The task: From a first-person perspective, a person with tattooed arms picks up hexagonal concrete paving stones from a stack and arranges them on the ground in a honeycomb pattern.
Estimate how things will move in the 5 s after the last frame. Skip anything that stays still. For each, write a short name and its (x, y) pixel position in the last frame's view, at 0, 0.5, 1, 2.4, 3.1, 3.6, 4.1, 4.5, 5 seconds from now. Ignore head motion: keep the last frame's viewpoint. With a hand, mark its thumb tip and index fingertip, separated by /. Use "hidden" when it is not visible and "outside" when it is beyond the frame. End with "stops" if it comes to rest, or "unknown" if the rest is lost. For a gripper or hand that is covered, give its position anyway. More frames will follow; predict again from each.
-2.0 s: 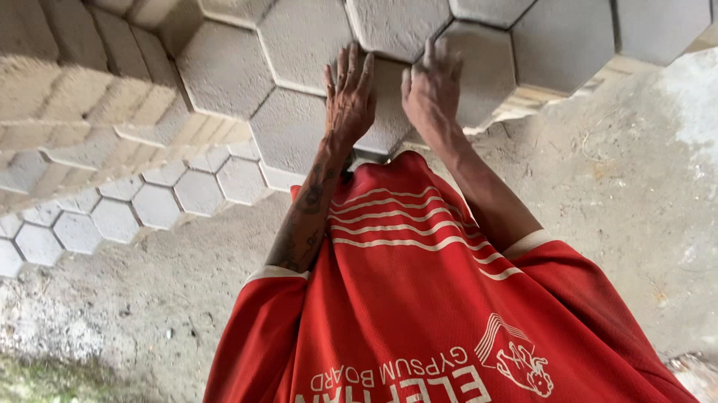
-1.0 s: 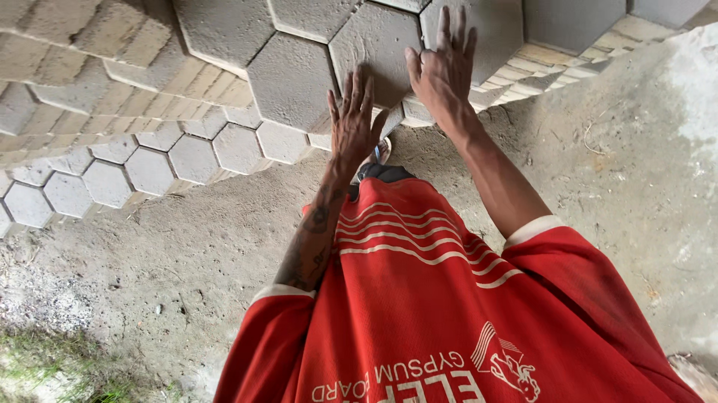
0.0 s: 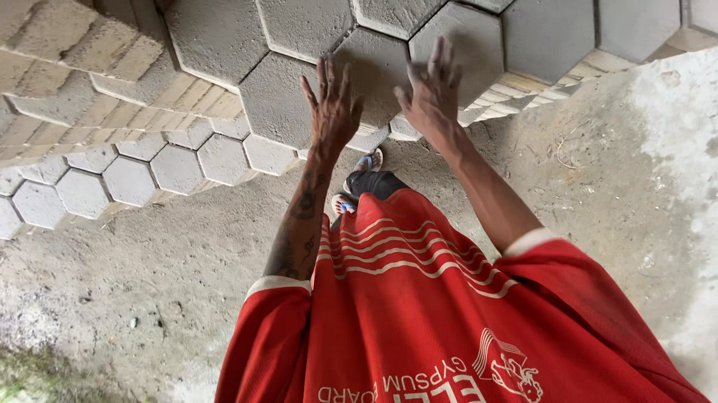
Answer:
left hand: (363, 95)/(348, 62) (359, 85)/(344, 55) (319, 64)/(305, 31) (304, 69)/(296, 35) (311, 69)/(299, 37) (329, 82)/(333, 54) (327, 81)/(329, 53) (327, 77)/(331, 52) (320, 74)/(320, 44)
right hand: (398, 86)/(408, 56) (393, 63)/(399, 76) (344, 42)/(347, 18) (373, 84)/(343, 45) (397, 91)/(375, 98) (369, 90)/(362, 102) (373, 107)/(350, 111) (371, 93)/(348, 97) (396, 75)/(351, 34)

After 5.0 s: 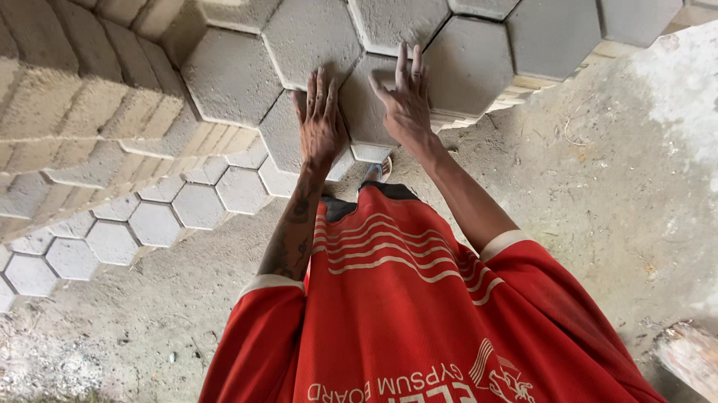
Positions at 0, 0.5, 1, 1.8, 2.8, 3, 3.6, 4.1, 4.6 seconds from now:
left hand: (337, 107)/(334, 79) (335, 109)/(330, 83) (381, 71)/(367, 29) (387, 61)/(369, 28) stops
right hand: (409, 95)/(365, 66) (403, 84)/(399, 45) (403, 58)/(405, 24) (397, 53)/(414, 5) (444, 57)/(433, 70) (448, 65)/(416, 39) (436, 59)/(429, 47) (417, 47)/outside (426, 60)/(422, 44)

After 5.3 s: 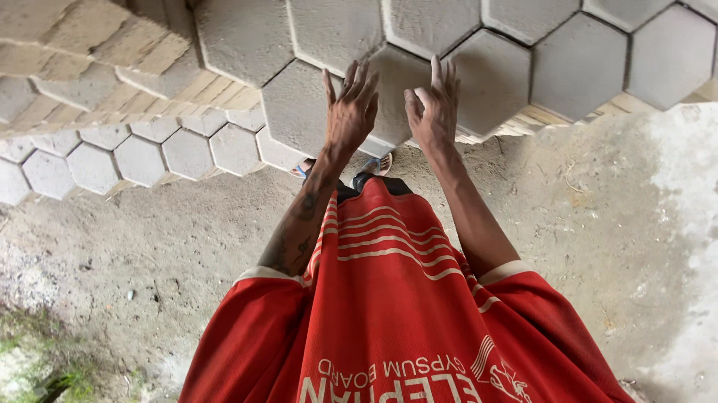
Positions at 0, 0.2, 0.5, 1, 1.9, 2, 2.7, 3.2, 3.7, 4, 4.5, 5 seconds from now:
pair of gray hexagonal concrete pavers: hidden hidden hidden outside outside outside outside outside outside outside (230, 194) (256, 135)
left hand: (373, 94)/(379, 72) (334, 106)/(333, 105) (242, 103)/(215, 79) outside outside outside outside outside outside outside (218, 199)/(216, 185) (245, 138)/(239, 124)
right hand: (408, 91)/(416, 103) (378, 98)/(385, 99) (324, 110)/(322, 84) (28, 11)/outside outside outside outside outside outside (2, 187)/(52, 154) (240, 198)/(265, 202) (265, 143)/(282, 142)

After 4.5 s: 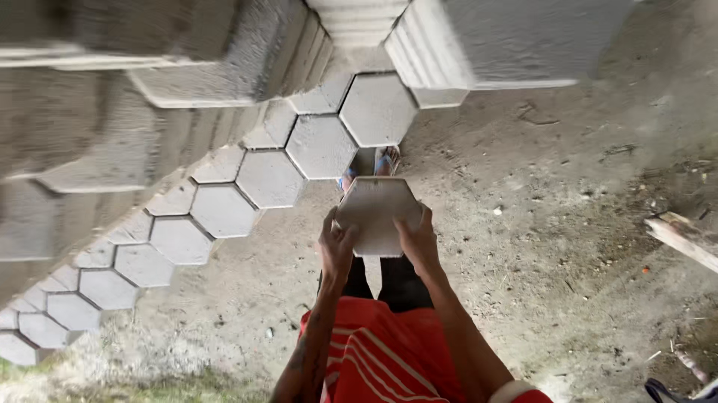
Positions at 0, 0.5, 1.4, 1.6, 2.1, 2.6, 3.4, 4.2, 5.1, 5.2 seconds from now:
pair of gray hexagonal concrete pavers: (378, 216) (362, 115) (365, 84) (365, 84) (361, 79) stops
left hand: (355, 227)/(336, 208) (340, 127)/(319, 112) (334, 114)/(339, 113) (344, 115)/(342, 107) (331, 202)/(325, 190) unknown
right hand: (392, 215)/(415, 203) (375, 118)/(393, 106) (396, 103)/(391, 115) (390, 105)/(402, 99) (402, 188)/(404, 183) unknown

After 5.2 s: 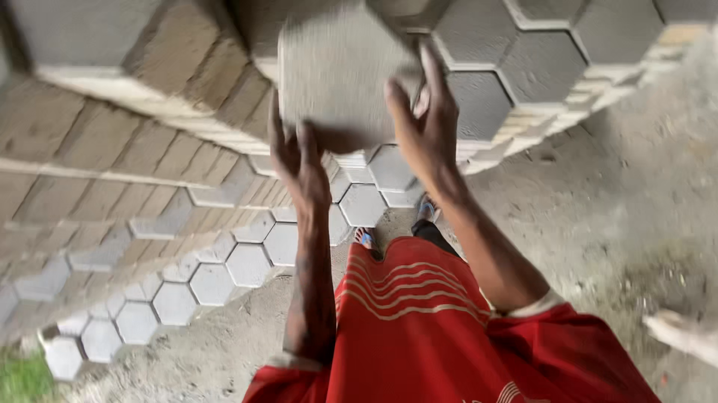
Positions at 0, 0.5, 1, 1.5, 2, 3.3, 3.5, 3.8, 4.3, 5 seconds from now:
pair of gray hexagonal concrete pavers: (346, 76) (404, 207) (397, 182) (396, 177) (394, 163) stops
pair of gray hexagonal concrete pavers: hidden hidden hidden hidden hidden (278, 8) (290, 38) (295, 25) (307, 29) (320, 29)
left hand: (301, 126)/(274, 102) (374, 213)/(368, 201) (376, 186)/(369, 176) (375, 192)/(379, 190) (378, 172)/(380, 174) (271, 155)/(285, 143) (273, 137)/(269, 115) (315, 82)/(262, 83) (366, 78)/(293, 64) (365, 86)/(319, 54)
right hand: (394, 82)/(423, 40) (422, 202)/(437, 198) (411, 179)/(423, 174) (413, 182)/(416, 184) (415, 174)/(410, 182) outside/(328, 11) (333, 28)/(345, 66) (383, 6)/outside (349, 10)/(342, 13) (383, 75)/outside

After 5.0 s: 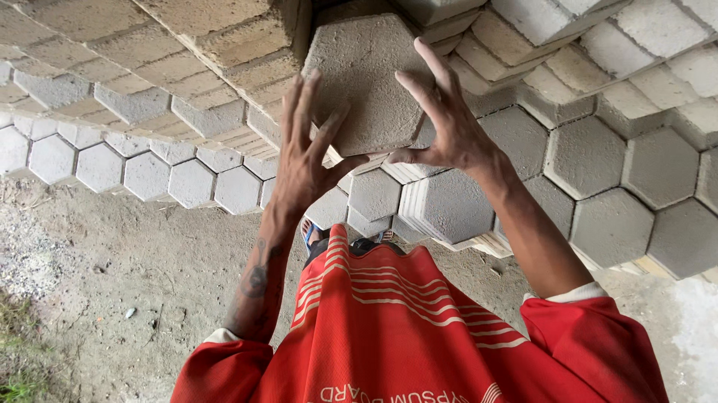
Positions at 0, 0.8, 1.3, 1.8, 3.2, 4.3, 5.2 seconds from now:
pair of gray hexagonal concrete pavers: (365, 85) (366, 79) (369, 86) (373, 119) (367, 213) (380, 195) (358, 197)
left hand: (370, 158)/(348, 105) (340, 125)/(288, 91) (339, 132)/(302, 89) (353, 149)/(306, 96) (347, 208)/(348, 210) (354, 194)/(358, 194) (326, 146)/(328, 128)
right hand: (390, 164)/(399, 73) (412, 117)/(433, 36) (411, 90)/(424, 95) (409, 137)/(440, 114) (377, 227)/(379, 231) (394, 214)/(390, 214) (406, 106)/(428, 96)

